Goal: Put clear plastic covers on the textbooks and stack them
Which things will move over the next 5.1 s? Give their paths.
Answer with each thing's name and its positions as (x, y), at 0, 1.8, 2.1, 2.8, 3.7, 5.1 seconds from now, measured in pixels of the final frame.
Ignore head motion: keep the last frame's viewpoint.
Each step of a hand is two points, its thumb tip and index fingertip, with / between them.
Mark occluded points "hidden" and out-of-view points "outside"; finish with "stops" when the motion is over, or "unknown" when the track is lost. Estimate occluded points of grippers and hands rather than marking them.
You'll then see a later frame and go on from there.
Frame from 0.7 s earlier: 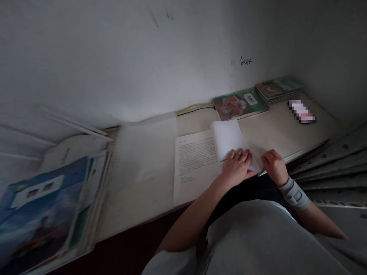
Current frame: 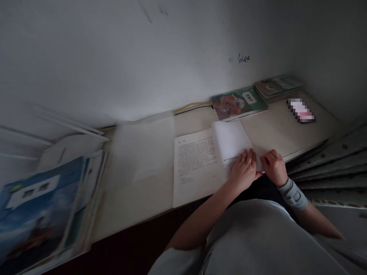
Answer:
green textbook with clear plastic cover: (217, 160) (232, 162) (234, 161) (222, 154) (215, 152) (212, 155)
left hand: (260, 172)/(255, 154) (239, 121)/(242, 111) (241, 117)/(240, 114) (184, 126)/(181, 133) (188, 149)/(182, 146) (218, 114)/(218, 111)
right hand: (264, 157)/(263, 162) (273, 160)/(270, 150) (276, 154)/(272, 146) (243, 116)/(242, 114) (240, 120)/(244, 123) (225, 120)/(234, 126)

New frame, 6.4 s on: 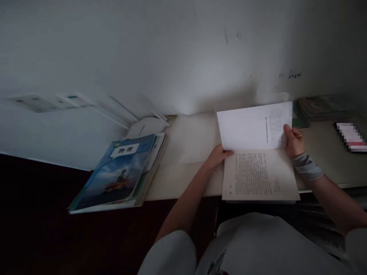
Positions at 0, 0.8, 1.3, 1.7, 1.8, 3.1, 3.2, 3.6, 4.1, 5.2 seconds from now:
green textbook with clear plastic cover: (257, 152) (255, 156) (255, 171) (255, 169) (255, 160) (257, 152) (257, 153) (257, 152) (257, 152) (253, 148)
left hand: (237, 151)/(237, 145) (227, 147)/(225, 142) (219, 166)/(230, 156) (226, 153)/(227, 153) (227, 149)/(226, 150) (226, 149)/(226, 146) (226, 148)/(226, 146) (227, 148)/(228, 149) (227, 141)/(225, 144) (225, 129)/(222, 131)

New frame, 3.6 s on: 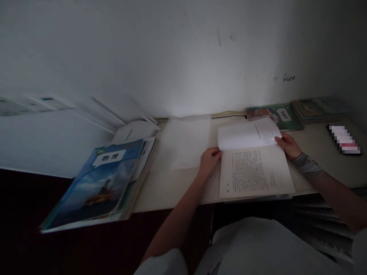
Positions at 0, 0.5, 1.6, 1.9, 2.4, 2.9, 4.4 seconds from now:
green textbook with clear plastic cover: (253, 157) (253, 157) (248, 153) (250, 153) (253, 166) (252, 170) (255, 183)
left hand: (221, 153)/(222, 153) (222, 146)/(220, 149) (219, 134)/(216, 135) (221, 138)/(216, 135) (218, 161)/(220, 160) (244, 137)/(242, 138) (256, 142)/(250, 148)
right hand: (275, 138)/(277, 139) (285, 133)/(279, 137) (271, 135)/(276, 135) (274, 133)/(275, 133) (283, 160)/(279, 156) (289, 170)/(286, 159) (279, 159)/(276, 159)

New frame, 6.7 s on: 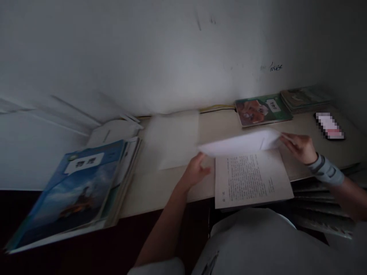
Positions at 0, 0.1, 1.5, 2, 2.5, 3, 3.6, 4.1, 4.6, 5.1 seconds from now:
green textbook with clear plastic cover: (249, 166) (249, 158) (250, 153) (252, 154) (248, 154) (247, 156) (247, 154) (244, 151) (248, 151) (245, 151)
right hand: (281, 143)/(276, 141) (277, 131)/(276, 135) (275, 124)/(277, 133) (273, 123)/(276, 132) (271, 127)/(276, 135) (269, 124)/(271, 133) (270, 130)/(272, 130) (264, 129)/(264, 127) (266, 128)/(268, 131) (272, 128)/(270, 134)

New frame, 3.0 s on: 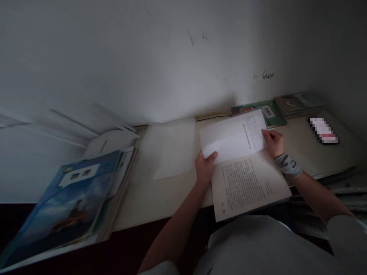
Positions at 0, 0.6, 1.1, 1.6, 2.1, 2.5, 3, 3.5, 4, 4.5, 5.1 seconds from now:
green textbook with clear plastic cover: (243, 163) (242, 162) (239, 159) (242, 160) (239, 159) (239, 158) (239, 158) (242, 157) (241, 156) (243, 154) (242, 170)
left hand: (216, 153)/(211, 153) (217, 156)/(209, 145) (213, 151)/(209, 149) (252, 120)/(245, 118) (246, 121)/(234, 124) (248, 124)/(237, 126) (248, 129)/(246, 125) (247, 131)/(246, 122) (246, 124)/(238, 122) (205, 133)/(206, 136) (206, 161)/(214, 157)
right hand: (263, 131)/(266, 140) (265, 137)/(267, 136) (258, 136)/(258, 134) (259, 136)/(261, 139) (266, 135)/(264, 140) (262, 138)/(262, 138) (259, 139)/(262, 143) (263, 131)/(268, 139) (265, 132)/(268, 140) (271, 128)/(272, 134) (292, 127)/(274, 128)

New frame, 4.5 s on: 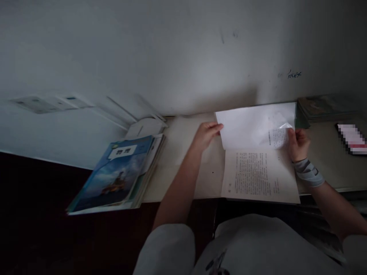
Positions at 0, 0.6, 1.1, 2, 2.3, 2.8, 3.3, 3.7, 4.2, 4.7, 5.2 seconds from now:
green textbook with clear plastic cover: (259, 152) (256, 168) (253, 164) (252, 156) (234, 135) (241, 131) (237, 131) (226, 137) (257, 142) (268, 164) (266, 168)
left hand: (225, 127)/(225, 130) (222, 154)/(229, 151) (245, 170)/(240, 153) (233, 147)/(231, 146) (206, 151)/(192, 133) unknown
right hand: (291, 129)/(291, 136) (317, 130)/(295, 130) (268, 180)/(263, 158) (264, 148)/(260, 131) (264, 134)/(275, 130) (268, 136)/(267, 129) (264, 133)/(263, 129) (252, 136)/(252, 131) (265, 144)/(261, 135) (289, 153)/(280, 150) (281, 153)/(281, 151)

